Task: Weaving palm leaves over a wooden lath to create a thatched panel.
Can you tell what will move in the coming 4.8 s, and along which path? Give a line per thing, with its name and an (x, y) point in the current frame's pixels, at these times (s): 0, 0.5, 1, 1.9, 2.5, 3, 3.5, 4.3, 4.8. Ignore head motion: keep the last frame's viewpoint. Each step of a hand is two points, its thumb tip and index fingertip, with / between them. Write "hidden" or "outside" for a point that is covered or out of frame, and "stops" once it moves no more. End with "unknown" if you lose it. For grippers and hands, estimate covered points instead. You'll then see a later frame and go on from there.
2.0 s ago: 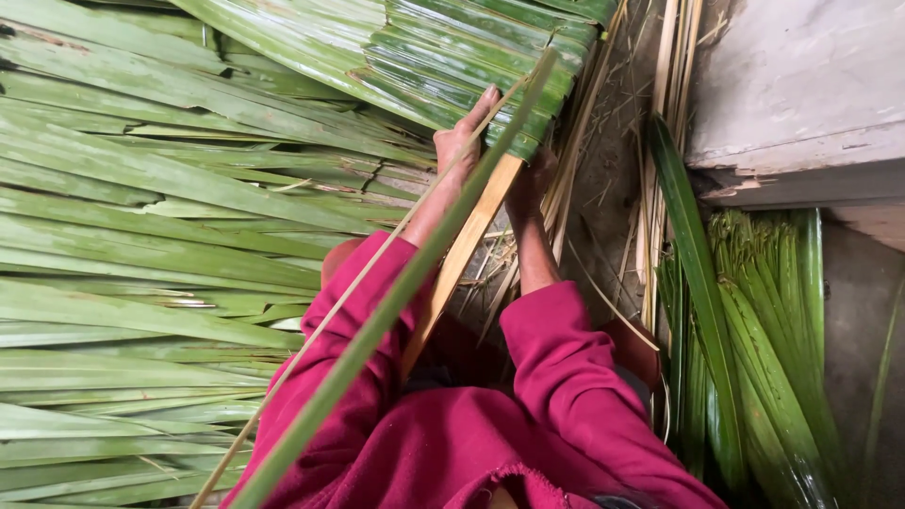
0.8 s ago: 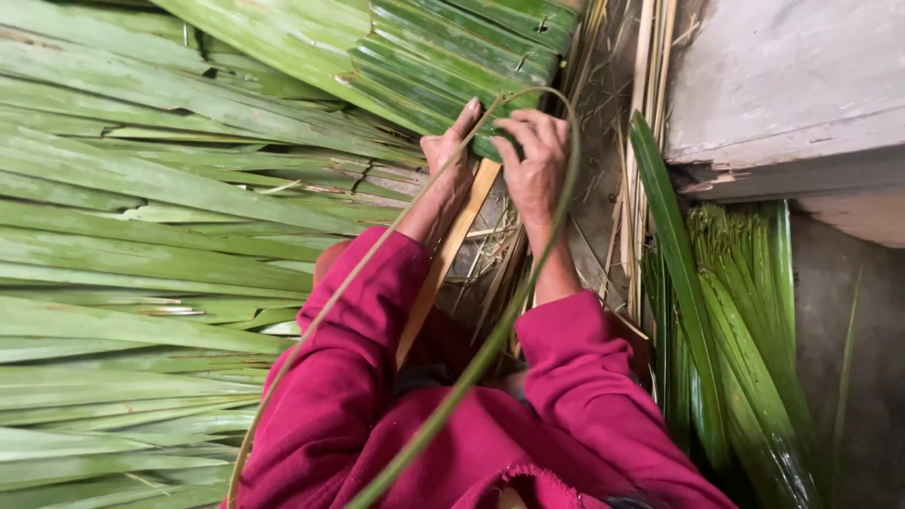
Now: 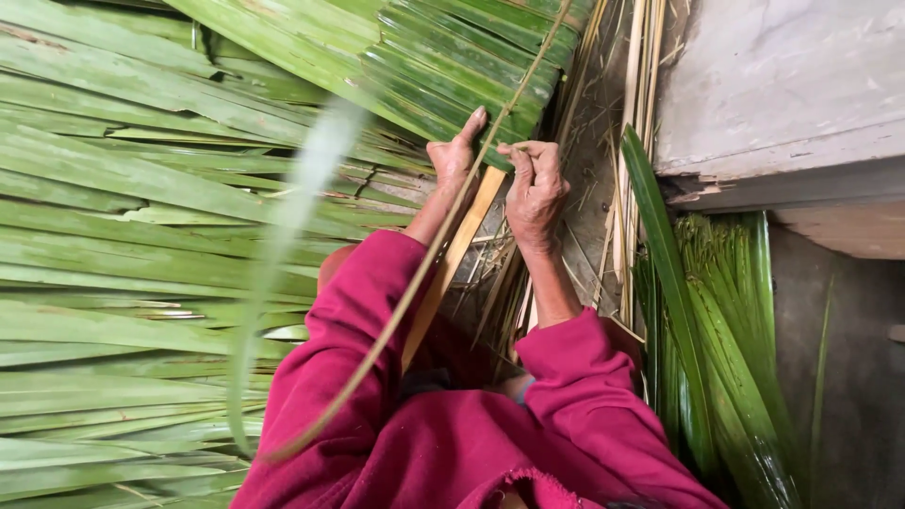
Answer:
long thin green stitching strip: (361, 375) (357, 272) (564, 193) (557, 93) (549, 97) (545, 100) (550, 95) (564, 85) (569, 82)
right hand: (519, 145)/(514, 152) (540, 169)/(533, 170) (689, 99)/(701, 79) (524, 58)/(540, 53) (528, 83)/(540, 61) (494, 139)/(502, 143) (492, 148)/(502, 147) (490, 159)/(501, 162) (487, 154)/(497, 149)

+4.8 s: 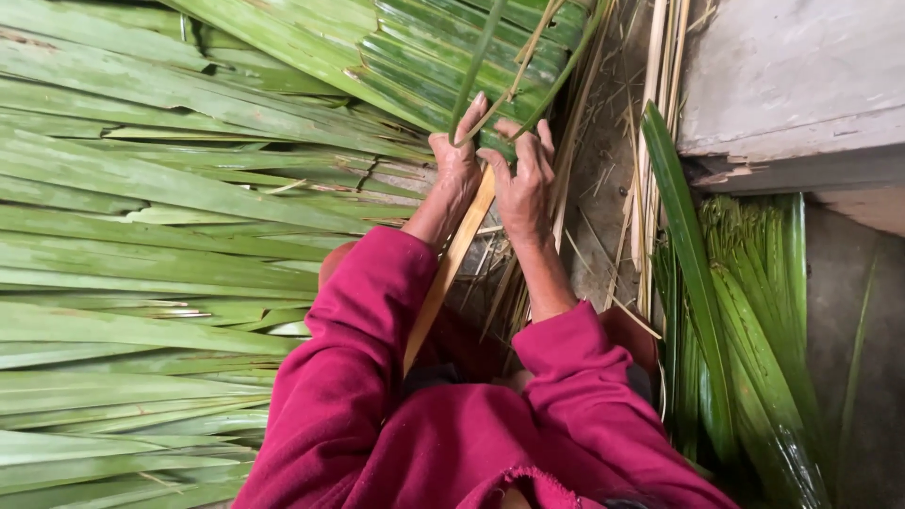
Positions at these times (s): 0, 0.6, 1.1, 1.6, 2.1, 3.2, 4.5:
long thin green stitching strip: (568, 68) (564, 63) (588, 62) (584, 63) (541, 72) (543, 76) (526, 56)
right hand: (484, 146)/(495, 140) (487, 144)/(495, 140) (494, 144)/(495, 145) (494, 148)/(498, 156) (487, 154)/(491, 169) (482, 155)/(494, 133) (477, 167)/(494, 136)

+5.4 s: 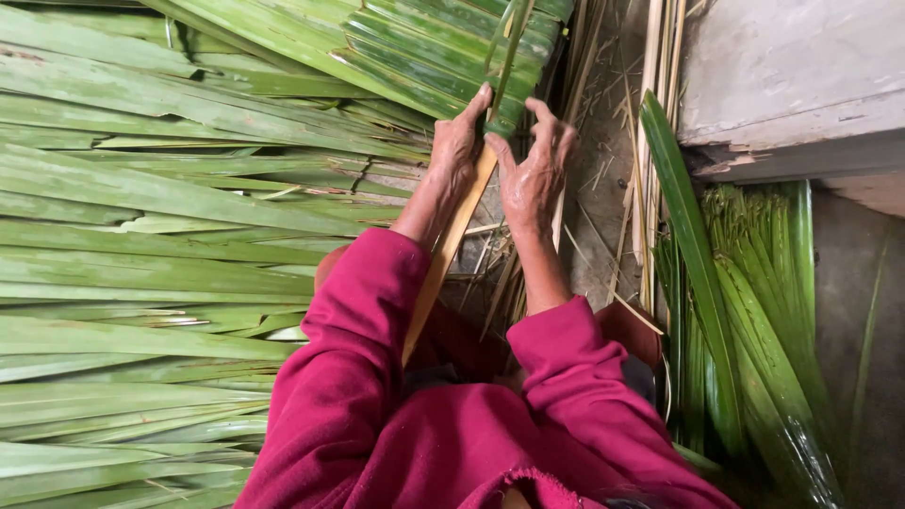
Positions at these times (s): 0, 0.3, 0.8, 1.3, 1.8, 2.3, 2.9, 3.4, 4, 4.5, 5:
long thin green stitching strip: (513, 45) (532, 50) (549, 65) (527, 48) (539, 59) (555, 63) (484, 60) (452, 81) (519, 56) (519, 62) (491, 60)
left hand: (486, 94)/(494, 107) (486, 92)/(494, 110) (493, 96)/(493, 125) (489, 90)/(496, 113) (488, 89)/(494, 104) (491, 89)/(498, 103) (491, 95)/(492, 100) (491, 89)/(496, 111) (490, 91)/(496, 109) (488, 91)/(493, 111) (491, 104)/(489, 102)
right hand: (485, 140)/(528, 103) (484, 119)/(482, 111) (483, 127)/(482, 128) (487, 127)/(486, 132) (490, 131)/(492, 138) (489, 131)/(497, 132) (493, 130)/(490, 108) (488, 127)/(485, 119) (489, 128)/(491, 133) (494, 121)/(498, 125) (483, 129)/(482, 122)

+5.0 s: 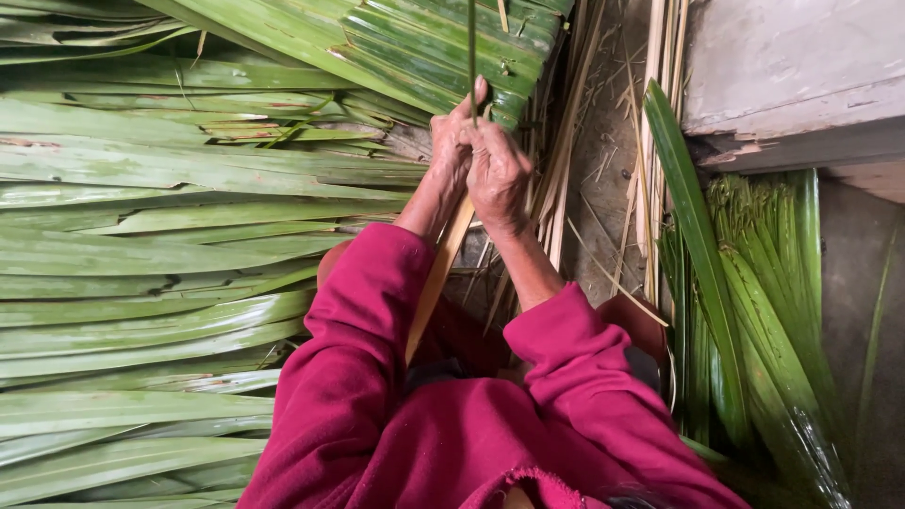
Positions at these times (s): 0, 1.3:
long thin green stitching strip: (472, 59) (379, 83)
left hand: (480, 101)/(478, 99) (488, 83)/(494, 94)
right hand: (468, 130)/(467, 123) (454, 170)/(451, 153)

